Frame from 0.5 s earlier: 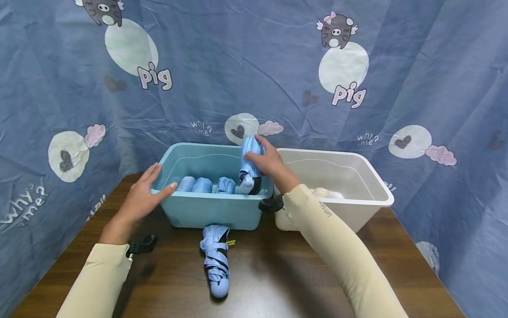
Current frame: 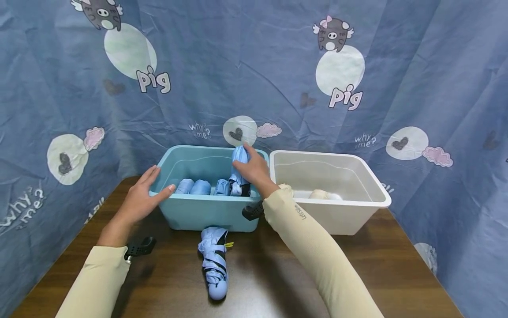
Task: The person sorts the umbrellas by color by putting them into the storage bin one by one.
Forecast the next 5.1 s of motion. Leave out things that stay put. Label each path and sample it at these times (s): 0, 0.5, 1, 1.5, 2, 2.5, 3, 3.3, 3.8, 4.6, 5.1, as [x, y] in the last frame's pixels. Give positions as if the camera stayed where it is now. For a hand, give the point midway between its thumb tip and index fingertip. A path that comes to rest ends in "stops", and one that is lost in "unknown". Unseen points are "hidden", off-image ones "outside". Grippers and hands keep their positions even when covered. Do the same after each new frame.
light blue folded umbrella: [239, 170] [237, 175] [238, 186] [242, 189] stops
right hand: [233, 152] [229, 160] [231, 165] [231, 159] [235, 162] [230, 191] [223, 212] [216, 225] [206, 238] [203, 239] [202, 241]

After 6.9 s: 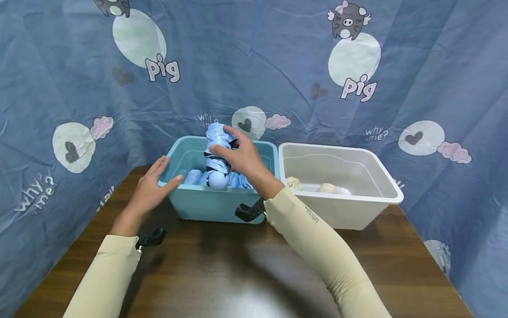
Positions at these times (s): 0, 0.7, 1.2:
light blue folded umbrella with black lining: [217, 156] [222, 163] [218, 175]
right hand: [210, 136] [214, 146] [214, 153]

